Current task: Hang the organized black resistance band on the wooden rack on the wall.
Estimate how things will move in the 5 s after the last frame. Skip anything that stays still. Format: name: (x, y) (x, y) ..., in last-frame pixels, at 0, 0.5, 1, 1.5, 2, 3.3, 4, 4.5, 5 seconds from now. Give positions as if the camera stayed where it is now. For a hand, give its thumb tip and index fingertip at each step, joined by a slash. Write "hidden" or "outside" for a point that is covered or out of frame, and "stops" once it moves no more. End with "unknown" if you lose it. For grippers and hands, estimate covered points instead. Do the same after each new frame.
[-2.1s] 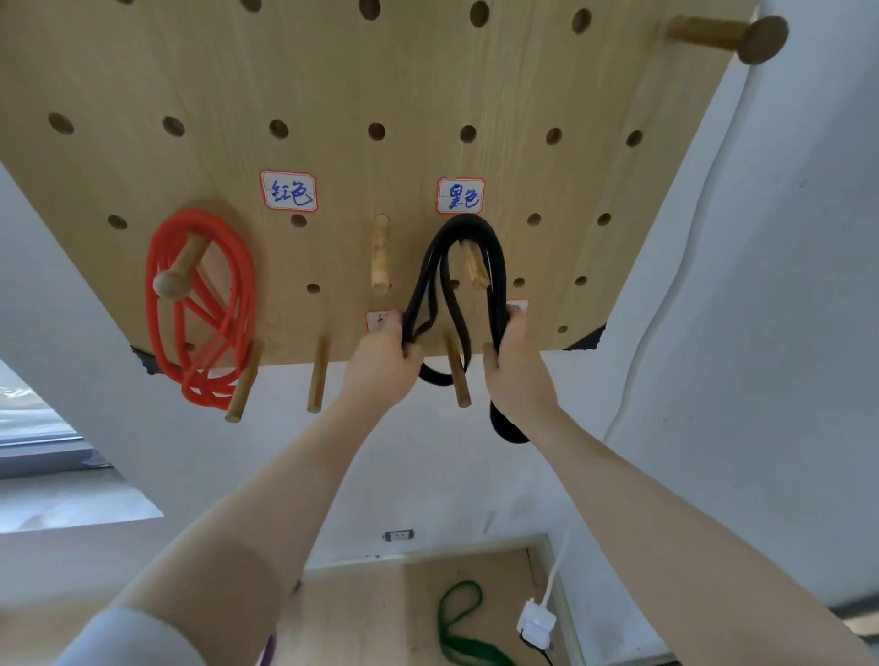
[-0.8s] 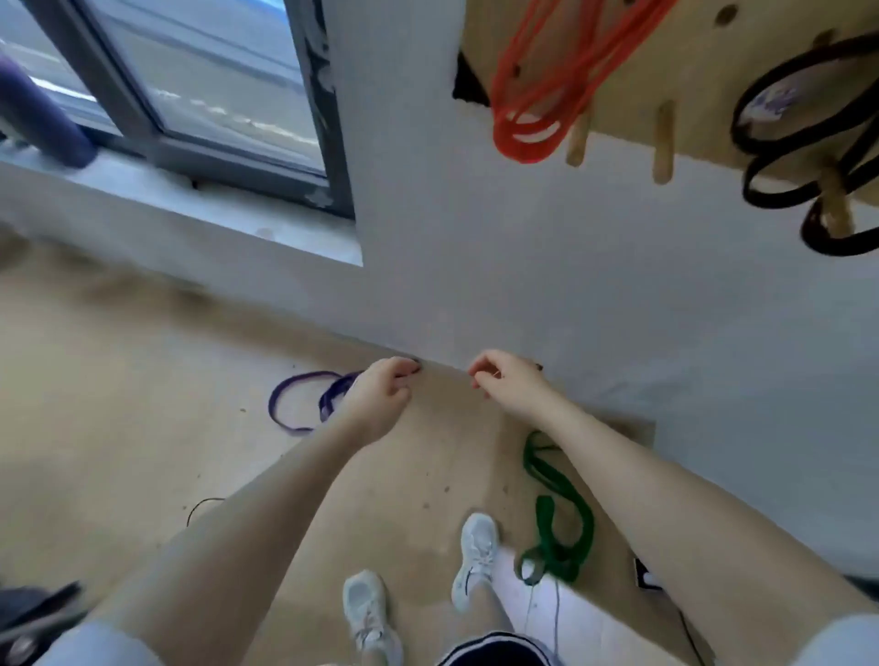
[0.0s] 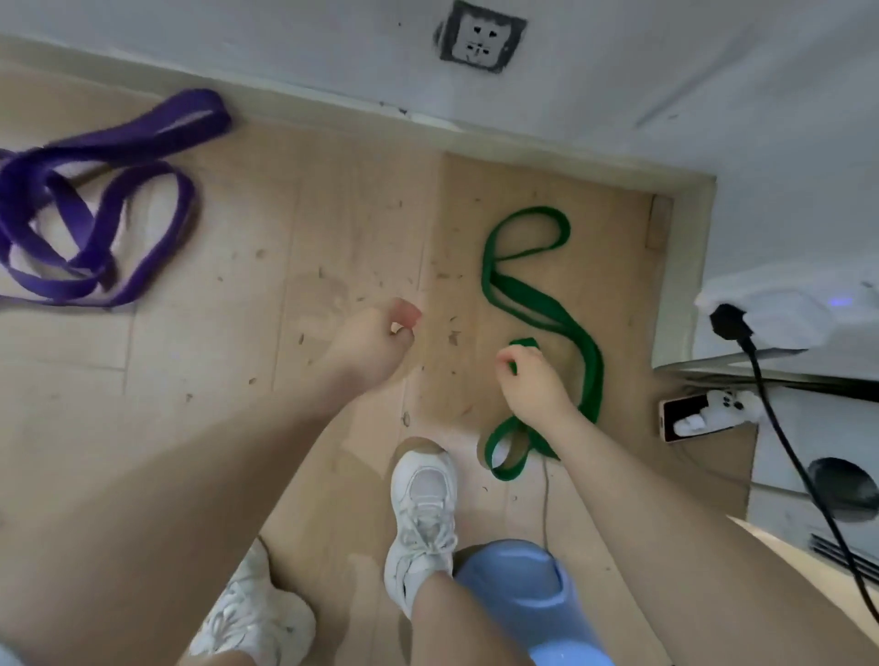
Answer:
green resistance band: (556, 330) (543, 329) (356, 314) (270, 333) (286, 358) (304, 342) (256, 331) (192, 246) (131, 280)
left hand: (401, 328)/(422, 316) (413, 279)/(427, 273) (312, 257)/(337, 280) (227, 234)/(214, 200) (260, 313)/(269, 282) (233, 237)/(225, 206) (117, 184)/(158, 188) (150, 216)/(143, 174) (22, 184)/(36, 171)
right hand: (500, 360)/(496, 351) (492, 300)/(508, 285) (340, 268)/(339, 266) (329, 267)/(333, 253) (306, 323)/(315, 308) (314, 267)/(309, 261) (253, 280)/(233, 249) (134, 2)/outside (230, 302)/(214, 279)

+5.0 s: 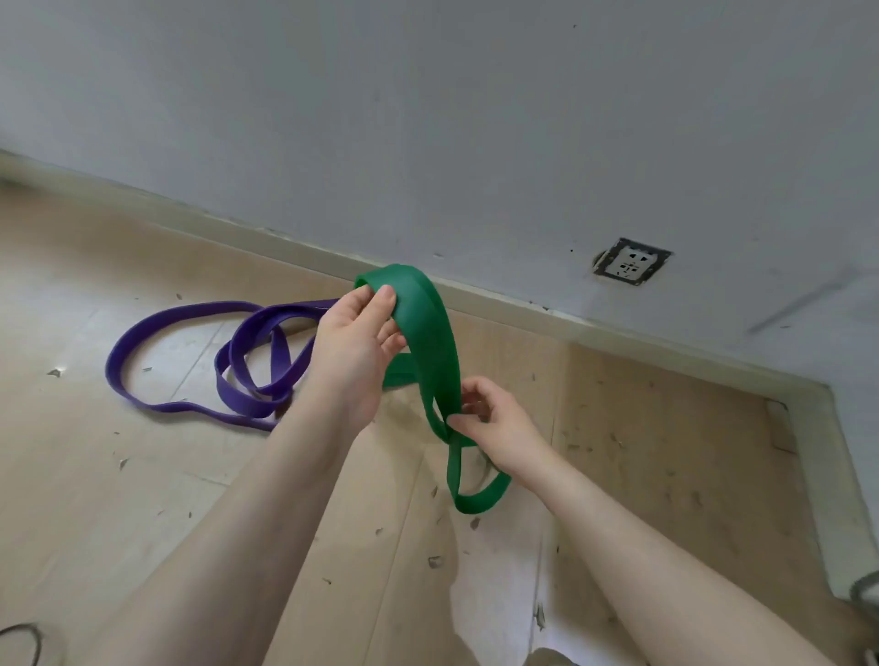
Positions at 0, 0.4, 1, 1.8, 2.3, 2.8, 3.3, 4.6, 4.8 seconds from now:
green resistance band: (433, 364) (450, 331) (413, 348) (570, 125) (596, 172) (710, 268) (791, 314) (617, 254) (646, 261)
left hand: (389, 290)/(402, 283) (396, 265)/(414, 262) (324, 286)/(378, 298) outside outside (745, 234)/(732, 233) (877, 123)/(871, 156) (585, 137)/(577, 130) (565, 173)/(560, 170)
right hand: (446, 415)/(439, 393) (461, 297)/(447, 288) (420, 372)/(420, 359) outside (619, 231)/(600, 207) (715, 88)/(721, 96) outside/(864, 93) (783, 287)/(794, 274) (780, 312)/(757, 286)

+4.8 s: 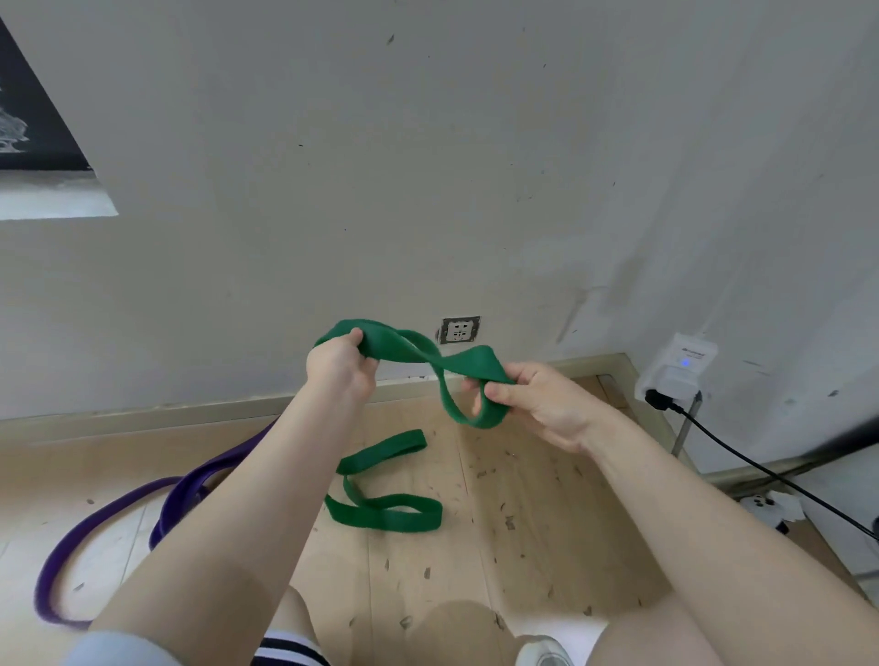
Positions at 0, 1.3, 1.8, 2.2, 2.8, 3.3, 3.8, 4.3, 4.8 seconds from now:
green resistance band: (419, 378) (437, 402) (425, 415) (409, 408) (434, 371) (460, 303) (469, 364) (442, 367) (488, 400)
left hand: (365, 335)/(363, 330) (438, 398)/(428, 336) (453, 343)/(460, 310) (394, 312)/(390, 286) (372, 298)/(375, 264) (420, 368)/(427, 321) (485, 345)/(492, 304) (457, 379)/(462, 324) (519, 392)/(519, 333)
right hand: (474, 393)/(458, 386) (451, 368)/(458, 338) (463, 423)/(446, 382) (458, 384)/(464, 346) (490, 338)/(497, 321) (478, 276)/(466, 229) (484, 257)/(471, 198) (460, 279)/(444, 255) (470, 269)/(479, 208)

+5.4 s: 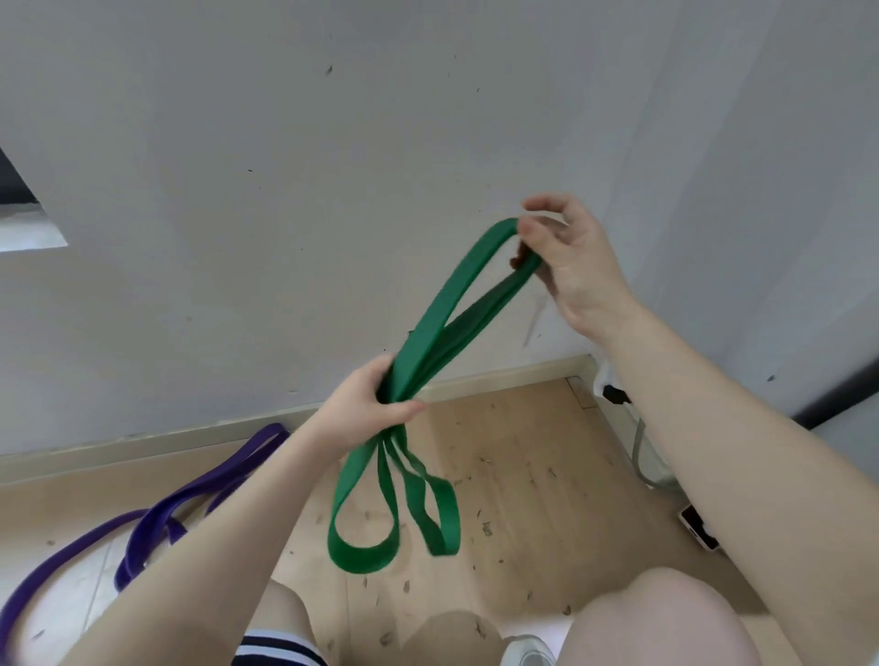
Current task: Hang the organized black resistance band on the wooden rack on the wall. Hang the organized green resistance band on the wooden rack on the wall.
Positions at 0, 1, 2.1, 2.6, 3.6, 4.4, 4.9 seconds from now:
green resistance band: (419, 378) (410, 375) hidden hidden outside outside outside
left hand: (428, 404)/(424, 377) (378, 331)/(359, 342) unknown
right hand: (517, 228)/(522, 211) (423, 346)/(412, 346) unknown

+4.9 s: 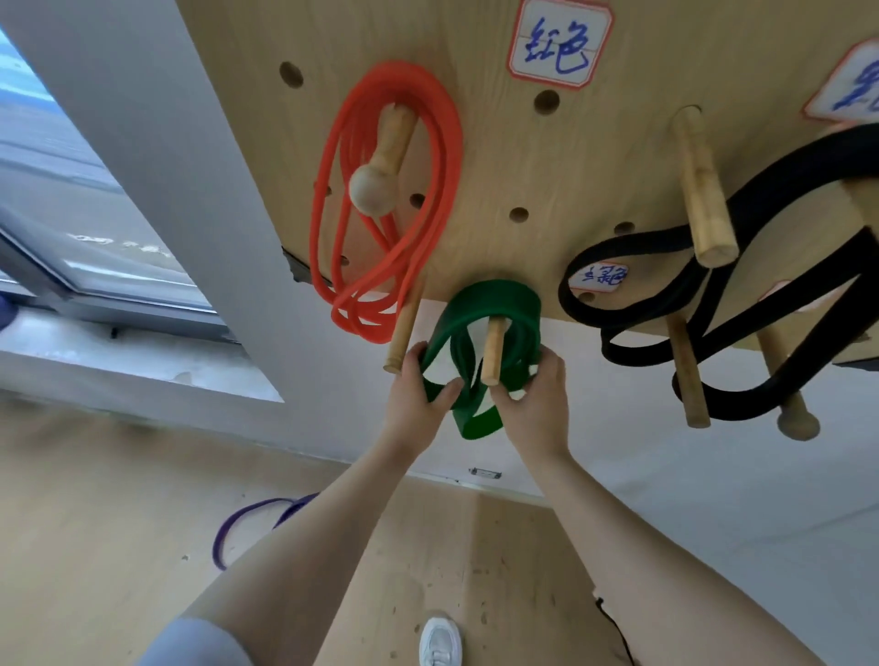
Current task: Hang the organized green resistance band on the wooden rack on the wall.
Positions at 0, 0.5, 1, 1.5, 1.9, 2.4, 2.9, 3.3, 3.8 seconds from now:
green resistance band: (483, 350) (424, 374) stops
red resistance band: (385, 213) (385, 213) (393, 227) (385, 228) (368, 250) (367, 248) (365, 251) (376, 254) (369, 260)
left hand: (460, 377)/(427, 341) (348, 368)/(332, 322) (331, 249)/(313, 200) (335, 245)/(338, 248) (284, 268)/(283, 256) (288, 276)/(314, 271) (280, 270)/(306, 271) (292, 269)/(308, 259) (314, 294)/(305, 289)
right hand: (488, 378)/(520, 350) (511, 413)/(557, 365) (389, 263)/(414, 261) (369, 251)/(364, 283) (379, 257)/(385, 268) (319, 266)/(356, 259) (345, 264)/(343, 274) (347, 269)/(344, 277) (325, 277)/(333, 279)

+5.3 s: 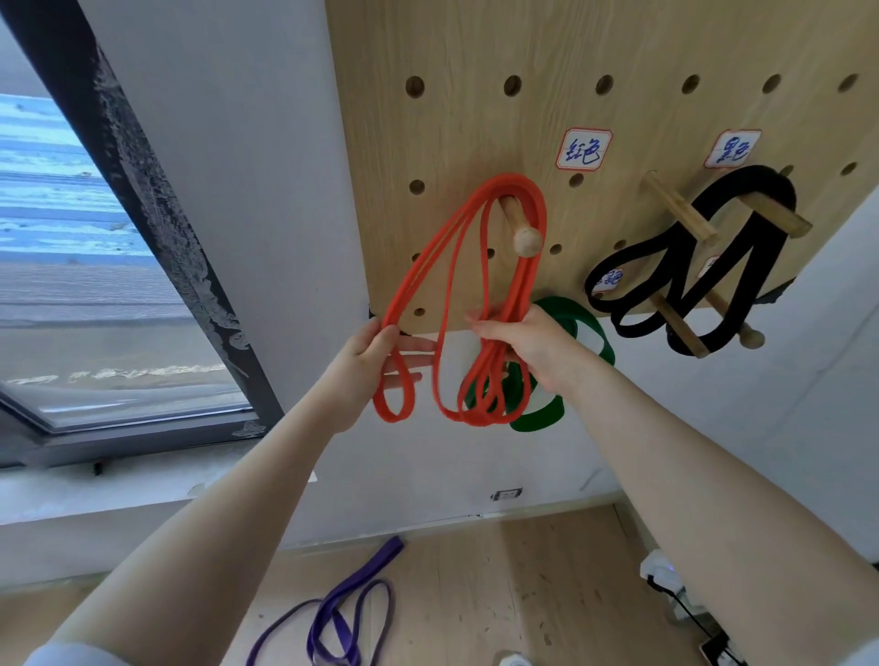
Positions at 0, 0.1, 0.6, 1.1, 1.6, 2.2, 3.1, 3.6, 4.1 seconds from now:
red resistance band: (470, 302) (466, 304) (475, 295) (479, 299) (487, 299) (492, 286) (488, 277) stops
left hand: (397, 325)/(414, 325) (409, 331)/(426, 333) (412, 330)/(410, 329) (411, 333)/(410, 335) (474, 357)/(471, 352) (439, 338)/(445, 331) (455, 307)/(415, 270) (480, 209)/(483, 174) (478, 192)/(480, 176)
right hand: (467, 323)/(462, 322) (454, 323)/(449, 326) (454, 321)/(446, 325) (459, 323)/(449, 329) (478, 321)/(507, 295) (527, 333)/(532, 319) (515, 293)/(545, 262) (529, 201)/(520, 172) (522, 189)/(514, 175)

